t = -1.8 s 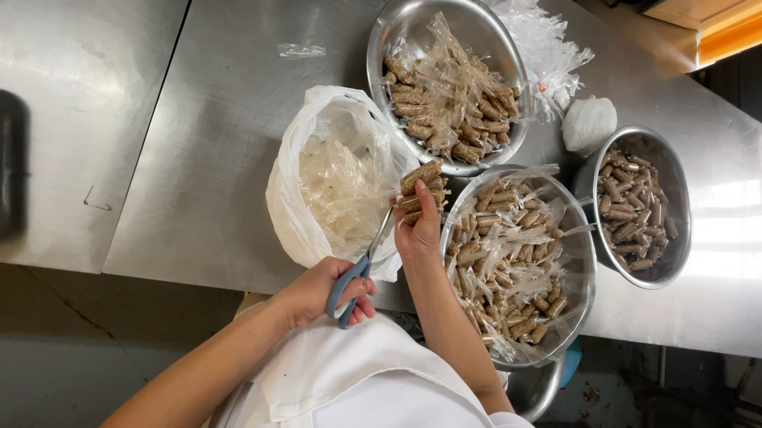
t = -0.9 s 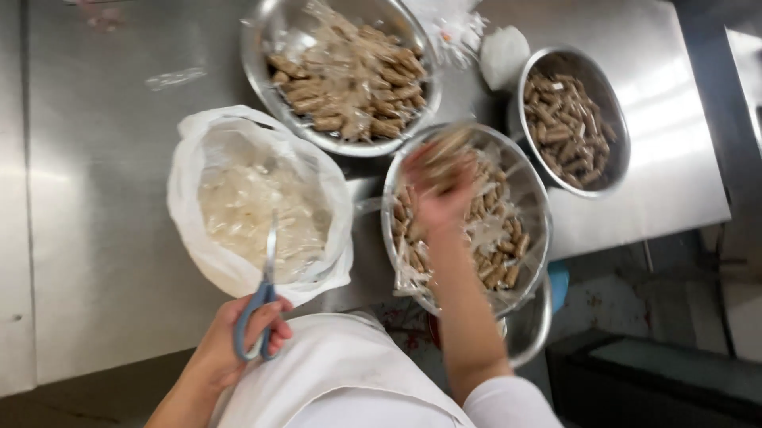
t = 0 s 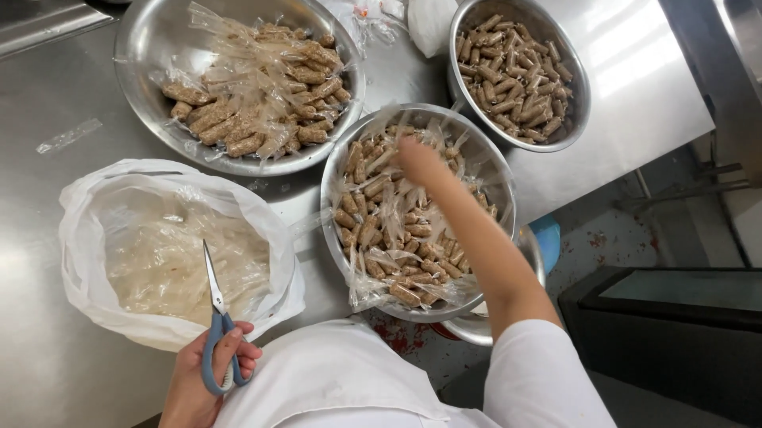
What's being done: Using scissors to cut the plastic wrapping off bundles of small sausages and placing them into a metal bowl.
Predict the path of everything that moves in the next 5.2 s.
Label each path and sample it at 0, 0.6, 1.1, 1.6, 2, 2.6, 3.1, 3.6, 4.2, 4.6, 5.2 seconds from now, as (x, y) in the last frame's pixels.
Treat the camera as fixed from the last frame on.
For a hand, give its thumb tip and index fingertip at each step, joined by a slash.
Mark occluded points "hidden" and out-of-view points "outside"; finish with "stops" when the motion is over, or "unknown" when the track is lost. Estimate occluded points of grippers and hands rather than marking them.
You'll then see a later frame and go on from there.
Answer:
blue-handled scissors: (220, 319) (226, 313) (225, 310) (222, 305) (233, 308) (281, 254) (249, 316) (218, 338) (213, 358) stops
bunch of small wrapped sausages: hidden (373, 189) (357, 152) (359, 161) (357, 168) (320, 236) (287, 239) (249, 258) (255, 260) (256, 261) (255, 251)
left hand: (239, 328)/(250, 332) (244, 320)/(256, 325) (243, 313)/(254, 318) (241, 312)/(253, 316) (253, 317)/(264, 321) (301, 277)/(285, 256) (258, 351)/(245, 333) (236, 369)/(234, 361) (222, 386)/(220, 389) (216, 400)/(218, 397) (215, 396)/(218, 388)
right hand: (404, 169)/(399, 159) (383, 191)/(372, 175) (347, 162)/(358, 148) (354, 176)/(361, 157) (351, 184)/(359, 156) (319, 251)/(311, 225) (269, 260)/(269, 243) (251, 286)/(246, 257) (268, 282)/(252, 254) (270, 283)/(253, 262) (277, 258)/(259, 246)

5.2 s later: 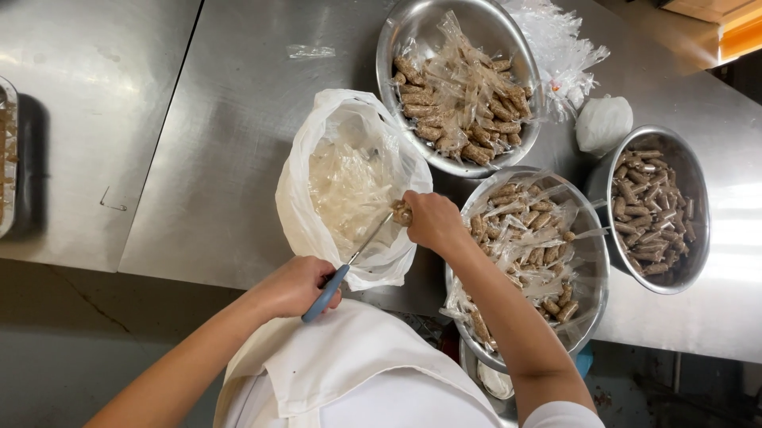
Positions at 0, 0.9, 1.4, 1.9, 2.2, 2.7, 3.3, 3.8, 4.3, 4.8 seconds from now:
blue-handled scissors: (344, 269) (386, 276) (378, 274) (379, 270) (372, 268) (368, 268) (366, 266) (370, 265) (397, 259) (409, 259)
bunch of small wrapped sausages: (404, 213) (443, 179) (443, 182) (438, 187) (434, 193) (431, 197) (446, 214) hidden hidden hidden
left hand: (337, 301)/(336, 297) (399, 301)/(397, 306) (390, 295)/(391, 305) (390, 294)/(393, 302) (384, 288)/(383, 296) (378, 287)/(380, 296) (376, 285)/(380, 295) (378, 283)/(382, 292) (405, 275)/(405, 284) (416, 278)/(414, 287)
right hand: (418, 228)/(407, 211) (436, 174)/(437, 159) (447, 177)/(442, 163) (446, 180)/(440, 170) (439, 185)/(435, 174) (426, 190)/(426, 179) (453, 207)/(450, 201) (584, 245)/(579, 241) (528, 246)/(541, 240) (566, 316)/(560, 308)

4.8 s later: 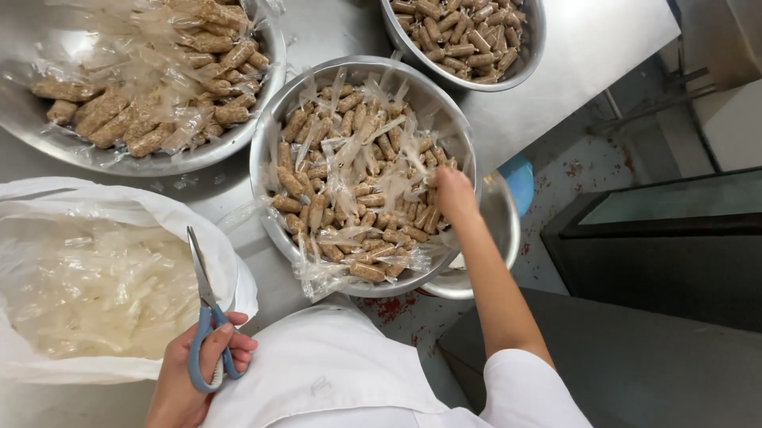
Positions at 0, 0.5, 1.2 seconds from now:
small sausage with plastic tail: (433, 181) (484, 125) hidden
right hand: (446, 187)/(437, 183) (465, 129)/(473, 125) (443, 166)/(441, 152)

